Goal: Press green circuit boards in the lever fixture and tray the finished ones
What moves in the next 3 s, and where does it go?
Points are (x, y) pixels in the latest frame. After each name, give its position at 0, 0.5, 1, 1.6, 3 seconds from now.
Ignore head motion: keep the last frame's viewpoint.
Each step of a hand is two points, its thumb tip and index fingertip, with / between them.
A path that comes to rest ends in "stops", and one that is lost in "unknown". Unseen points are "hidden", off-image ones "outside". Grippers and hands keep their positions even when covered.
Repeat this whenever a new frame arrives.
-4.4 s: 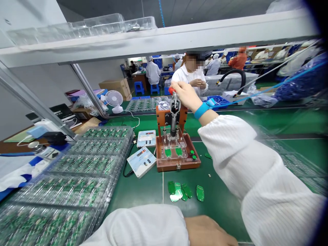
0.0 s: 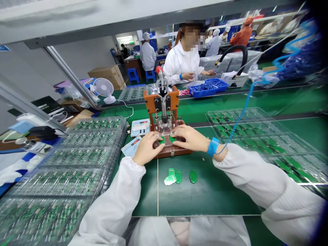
red-handled press lever: (159, 70) (159, 70) (159, 64) (159, 107) (168, 107)
left hand: (163, 144)/(162, 141) (182, 167)/(186, 161) (183, 167)/(186, 163) (184, 168)/(186, 165) (143, 151)/(145, 132)
right hand: (173, 144)/(171, 138) (179, 82)/(176, 77) (157, 59)/(144, 48) (163, 123)/(148, 110) (172, 123)/(163, 108)

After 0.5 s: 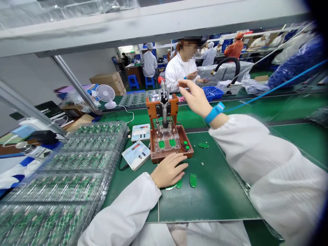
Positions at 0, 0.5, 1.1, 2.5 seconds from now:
red-handled press lever: (161, 81) (163, 77) (163, 113) (170, 113)
left hand: (183, 170)/(186, 165) (183, 170)/(186, 167) (184, 172)/(186, 169) (144, 156)/(146, 136)
right hand: (180, 90)/(176, 86) (162, 72)/(151, 63) (166, 127)/(153, 116) (174, 127)/(167, 114)

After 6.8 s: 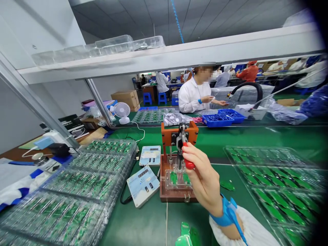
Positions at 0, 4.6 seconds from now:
red-handled press lever: (188, 157) (179, 108)
green circuit board: (174, 178) (278, 152)
green circuit board: (187, 178) (278, 152)
right hand: (186, 167)/(182, 154) (273, 145)/(275, 145)

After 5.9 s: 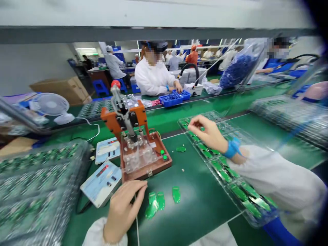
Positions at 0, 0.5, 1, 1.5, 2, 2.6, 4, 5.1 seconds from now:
red-handled press lever: (116, 85) (116, 85) (116, 85) (116, 85) (116, 85) (114, 74) (125, 135) (126, 137)
green circuit board: (152, 201) (153, 204) (148, 207) (133, 164) (131, 166) (126, 168) stops
green circuit board: (160, 201) (160, 206) (160, 195) (147, 158) (143, 161) (140, 163) stops
left hand: (142, 188)/(146, 186) (138, 222)/(158, 215) (146, 210)/(150, 203) (134, 166)/(135, 162) (135, 166)/(135, 164) (160, 188)/(165, 184) (131, 182)/(131, 180) (107, 188)/(110, 155)
right hand: (188, 127)/(190, 128) (162, 214)/(161, 200) (163, 200)/(161, 192) (148, 162)/(146, 154) (149, 158)/(148, 154) (108, 56)/(110, 71) (132, 151)/(113, 139) (132, 152)/(114, 139)

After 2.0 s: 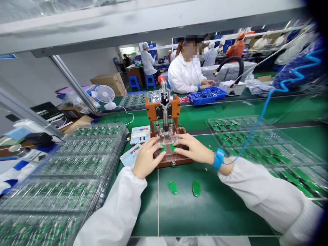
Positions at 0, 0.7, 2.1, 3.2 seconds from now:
red-handled press lever: (161, 80) (162, 69) (167, 120) (168, 122)
left hand: (163, 151)/(163, 150) (183, 176)/(188, 175) (160, 163)/(159, 161) (138, 164)/(141, 139)
right hand: (176, 147)/(175, 145) (161, 54)/(158, 67) (170, 135)/(162, 120) (170, 135)/(162, 121)

